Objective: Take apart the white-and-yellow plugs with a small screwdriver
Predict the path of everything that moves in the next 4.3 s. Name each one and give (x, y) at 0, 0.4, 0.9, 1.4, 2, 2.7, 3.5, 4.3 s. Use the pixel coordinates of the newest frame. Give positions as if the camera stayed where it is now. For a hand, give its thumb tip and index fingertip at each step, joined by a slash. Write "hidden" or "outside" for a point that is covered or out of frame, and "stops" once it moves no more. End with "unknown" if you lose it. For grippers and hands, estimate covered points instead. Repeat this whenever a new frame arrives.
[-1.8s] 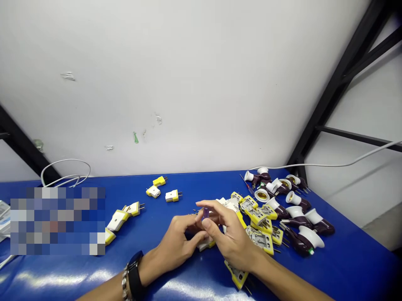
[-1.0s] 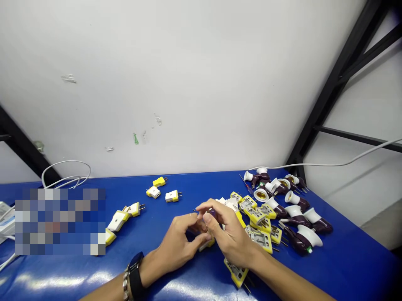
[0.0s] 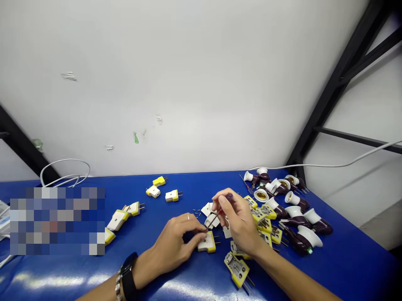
small purple screwdriver: (222, 207) (227, 206) (224, 217) (241, 200) (262, 180) (223, 214) (213, 220) (212, 226)
white-and-yellow plug: (207, 242) (207, 242) (211, 222) (254, 209) (256, 216) hidden hidden hidden
white plug cover: hidden hidden (198, 220) (212, 216) hidden hidden hidden hidden
white-and-yellow plug: (172, 196) (172, 196) (172, 196) (172, 196) (174, 195) (205, 246) (207, 249) (208, 251)
left hand: (206, 237)/(209, 236) (193, 218)/(198, 212) (198, 228)/(202, 219) (210, 226)/(216, 212) (170, 198)/(173, 192) (199, 256)/(201, 243) (205, 237)/(210, 247) (207, 240)/(208, 250)
right hand: (218, 196)/(213, 203) (215, 201)/(213, 212) (211, 239)/(213, 223) (248, 204)/(257, 201) (253, 173)/(251, 184) (213, 209)/(213, 225) (204, 221)/(200, 226) (209, 213)/(196, 216)

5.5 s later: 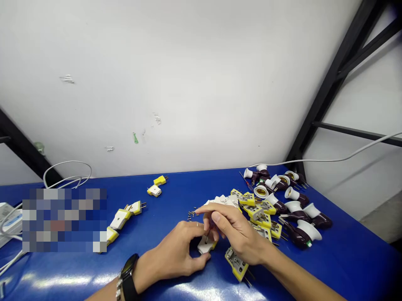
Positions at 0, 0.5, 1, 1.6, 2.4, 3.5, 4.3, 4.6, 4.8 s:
small purple screwdriver: (211, 222) (210, 223) (208, 215) (212, 215) (210, 213) (207, 216) (223, 204) (227, 202) (228, 202)
left hand: (206, 255)/(214, 247) (206, 233)/(209, 244) (207, 233)/(205, 238) (204, 229)/(207, 235) (209, 250)/(203, 231) (203, 231)/(203, 239) (207, 247)/(204, 233) (194, 213)/(195, 220) (192, 208)/(190, 220)
right hand: (211, 212)/(194, 216) (206, 224)/(192, 214) (203, 219)/(191, 212) (203, 216)/(195, 207) (209, 205)/(206, 209) (204, 218)/(197, 222) (223, 195)/(216, 201) (228, 193)/(221, 199) (226, 194)/(219, 202)

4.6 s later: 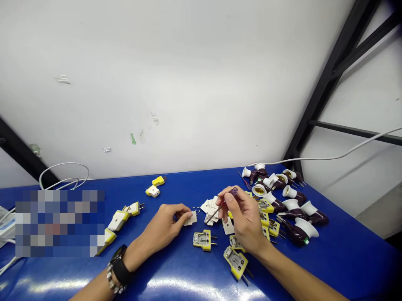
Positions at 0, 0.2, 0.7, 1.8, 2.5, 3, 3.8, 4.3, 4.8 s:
small purple screwdriver: (224, 201) (225, 201) (212, 215) (258, 175) (250, 181) (235, 189) (207, 214) (209, 210) (202, 216)
white-and-yellow plug: (202, 240) (202, 240) (202, 240) (254, 225) hidden hidden hidden hidden hidden
white plug cover: (190, 218) (189, 218) (198, 221) hidden hidden hidden hidden hidden hidden
white-and-yellow plug: (152, 191) (152, 191) (152, 191) (152, 191) (154, 193) (166, 205) (200, 240) stops
left hand: (192, 213)/(194, 220) (190, 208)/(189, 219) (199, 219)/(201, 215) (254, 233)/(257, 227) (155, 196)/(157, 188) (151, 197)/(158, 194) (195, 248)/(204, 234) (201, 228)/(204, 238) (201, 230)/(205, 237)
right hand: (225, 192)/(219, 199) (224, 193)/(217, 201) (203, 216)/(212, 229) (249, 166)/(243, 175) (247, 178)/(238, 192) (232, 179)/(229, 188) (197, 212)/(201, 225) (198, 210)/(201, 223) (202, 208)/(192, 209)

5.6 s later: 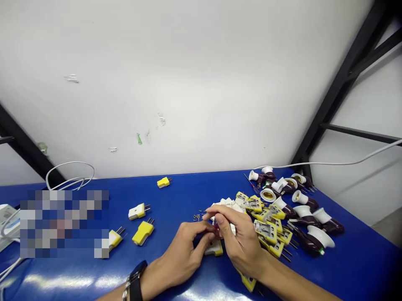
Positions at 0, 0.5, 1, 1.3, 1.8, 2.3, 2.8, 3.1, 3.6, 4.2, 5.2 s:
small purple screwdriver: (217, 224) (224, 218) (218, 222) (212, 221) (214, 228) (221, 228) (218, 224) (218, 221) (226, 211) (231, 204) (252, 183)
white-and-yellow plug: (214, 247) (218, 249) (212, 255) (213, 255) (214, 255) (213, 253) (212, 248) (211, 248) (211, 245) (212, 247) (252, 251)
white plug cover: hidden hidden hidden hidden hidden hidden hidden hidden hidden (197, 217) (228, 242)
left hand: (211, 233)/(217, 240) (216, 232)/(217, 242) (215, 239)/(215, 244) (216, 240)/(217, 239) (212, 240)/(212, 254) (214, 240)/(212, 243) (212, 244)/(210, 242) (221, 264)/(210, 230) (210, 254)/(211, 241) (197, 210)/(200, 212) (244, 258)/(247, 246)
right hand: (216, 215)/(206, 214) (213, 213)/(209, 211) (210, 221)/(207, 212) (215, 222)/(200, 211) (210, 231)/(195, 214) (204, 227)/(199, 212) (203, 226)/(203, 222) (208, 217)/(204, 217) (223, 199)/(219, 200) (219, 199)/(215, 204) (243, 177)/(250, 193)

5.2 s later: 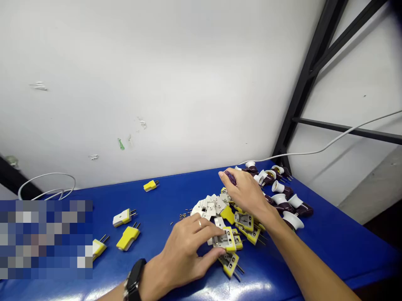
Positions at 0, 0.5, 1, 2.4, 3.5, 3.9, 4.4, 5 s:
small purple screwdriver: (230, 177) (228, 178) (227, 179) (212, 193) (211, 195) (210, 194) (210, 198) (196, 212)
white-and-yellow plug: (225, 239) (245, 251) (253, 258) (253, 258) (253, 258) (253, 258) (253, 258) hidden
white-and-yellow plug: (128, 238) (128, 238) (128, 238) (128, 238) (128, 238) (128, 238) (190, 242) (194, 235)
bunch of small screws: (185, 216) (185, 216) hidden (184, 215) (182, 213) (175, 210) stops
left hand: (222, 247)/(224, 236) (232, 268)/(238, 249) (200, 247)/(204, 231) (191, 222)/(195, 207) (192, 216)/(194, 210) (183, 209)/(185, 210) (191, 256)/(194, 240) (199, 244)/(196, 230)
right hand: (221, 172)/(228, 187) (221, 173)/(228, 187) (219, 173)/(214, 175) (207, 188)/(201, 187) (207, 189)/(201, 187) (207, 190)/(200, 188) (208, 190)/(202, 189) (190, 213)/(187, 218)

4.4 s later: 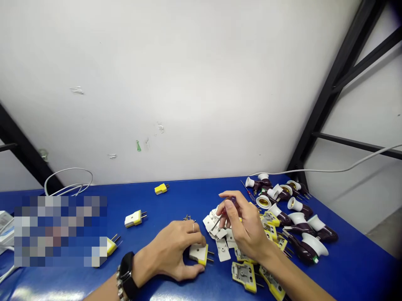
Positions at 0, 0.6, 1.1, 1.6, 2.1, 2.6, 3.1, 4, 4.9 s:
small purple screwdriver: (226, 209) (211, 223) (209, 220) (207, 222) (203, 222) (207, 219) (204, 218) (208, 220) (231, 204)
white-and-yellow plug: (199, 253) (204, 247) stops
left hand: (201, 269)/(204, 253) (209, 257)/(207, 242) (204, 235)/(206, 244) (204, 236)/(202, 246) (205, 237)/(205, 241) (205, 235)/(206, 242) (205, 235)/(206, 245) (208, 236)/(201, 238) (193, 227)/(198, 221)
right hand: (225, 200)/(218, 199) (204, 223)/(201, 228) (204, 219)/(204, 224) (199, 220)/(198, 226) (201, 214)/(195, 220) (205, 212)/(194, 210) (202, 216)/(191, 210) (201, 215)/(195, 212) (230, 195)/(222, 197)

